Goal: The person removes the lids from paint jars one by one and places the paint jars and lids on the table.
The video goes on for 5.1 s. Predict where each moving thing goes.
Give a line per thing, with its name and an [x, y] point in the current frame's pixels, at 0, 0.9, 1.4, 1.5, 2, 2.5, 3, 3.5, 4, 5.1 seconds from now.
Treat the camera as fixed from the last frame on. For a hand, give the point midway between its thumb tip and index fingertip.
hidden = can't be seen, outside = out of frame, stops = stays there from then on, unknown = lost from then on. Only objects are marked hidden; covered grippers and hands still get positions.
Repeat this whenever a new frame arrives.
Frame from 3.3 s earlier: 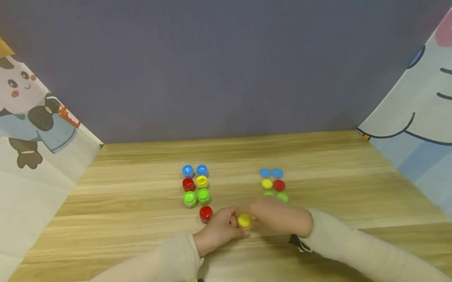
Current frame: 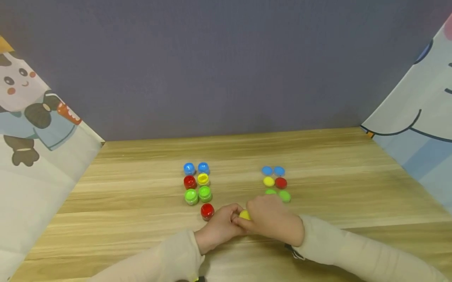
yellow paint jar: hidden [245, 223] [245, 223] [245, 223] [245, 223] [245, 223] [245, 223] [244, 223] [240, 236] [190, 219]
yellow lid: [245, 215] [246, 217] [245, 215] [245, 215] [246, 217] [246, 216] [245, 217] [252, 214] [278, 211] [291, 213]
left hand: [251, 227] [252, 228] [252, 228] [252, 228] [252, 228] [251, 227] [251, 227] [251, 229] [246, 245] [195, 223]
right hand: [247, 223] [250, 224] [248, 222] [248, 223] [251, 224] [245, 221] [247, 222] [257, 220] [277, 213] [294, 218]

